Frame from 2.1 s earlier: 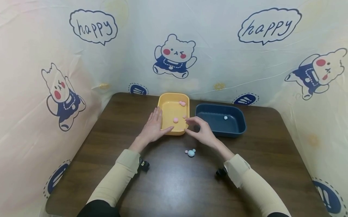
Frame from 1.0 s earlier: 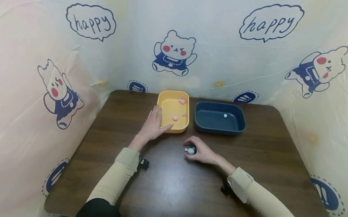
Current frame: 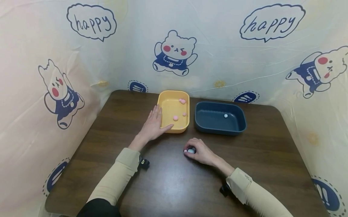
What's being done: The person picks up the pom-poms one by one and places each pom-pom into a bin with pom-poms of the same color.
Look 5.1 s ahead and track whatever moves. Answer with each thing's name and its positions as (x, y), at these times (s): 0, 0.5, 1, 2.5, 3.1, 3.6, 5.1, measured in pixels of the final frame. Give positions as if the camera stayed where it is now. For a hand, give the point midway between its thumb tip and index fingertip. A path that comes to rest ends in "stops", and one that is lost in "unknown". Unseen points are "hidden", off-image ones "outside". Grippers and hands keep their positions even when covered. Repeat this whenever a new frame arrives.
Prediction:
small pink pom-pom: (185, 151) (186, 145) (188, 137) (181, 116) (179, 112) (177, 109) (184, 113)
right hand: (179, 152) (180, 145) (181, 137) (176, 116) (173, 112) (172, 109) (188, 115)

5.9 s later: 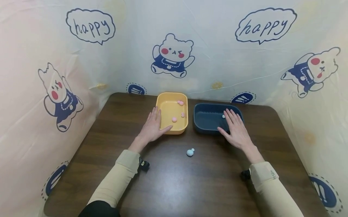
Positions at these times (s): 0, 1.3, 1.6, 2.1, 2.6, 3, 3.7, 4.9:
right hand: (217, 120) (230, 118) stops

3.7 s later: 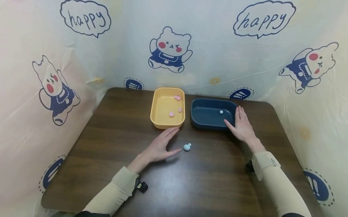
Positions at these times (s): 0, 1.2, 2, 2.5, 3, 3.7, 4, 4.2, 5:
large light blue pom-pom: (187, 147) (187, 147) (187, 147) (190, 144) (192, 138) (191, 124) (193, 122) (195, 121) (200, 115)
left hand: (174, 140) (182, 147) (183, 148) (185, 145) (187, 139) (187, 125) (189, 123) (190, 121) (195, 116)

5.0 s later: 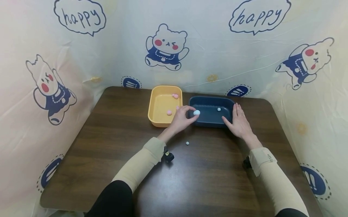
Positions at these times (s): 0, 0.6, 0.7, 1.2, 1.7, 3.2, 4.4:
large light blue pom-pom: (197, 113) (199, 108) (200, 108) (203, 107) (205, 107) (200, 106) (200, 106)
left hand: (192, 113) (195, 109) (195, 109) (199, 108) (201, 108) (197, 119) (186, 138)

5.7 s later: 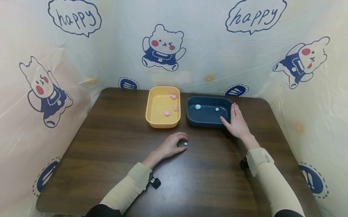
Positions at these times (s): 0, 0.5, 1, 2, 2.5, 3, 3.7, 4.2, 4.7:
small light blue pom-pom: (185, 143) (185, 143) (186, 144) (188, 139) (197, 132) (202, 124) (207, 117) (207, 111) (208, 109)
left hand: (183, 144) (183, 145) (182, 144) (185, 140) (193, 133) (198, 125) (203, 117) (203, 111) (204, 109)

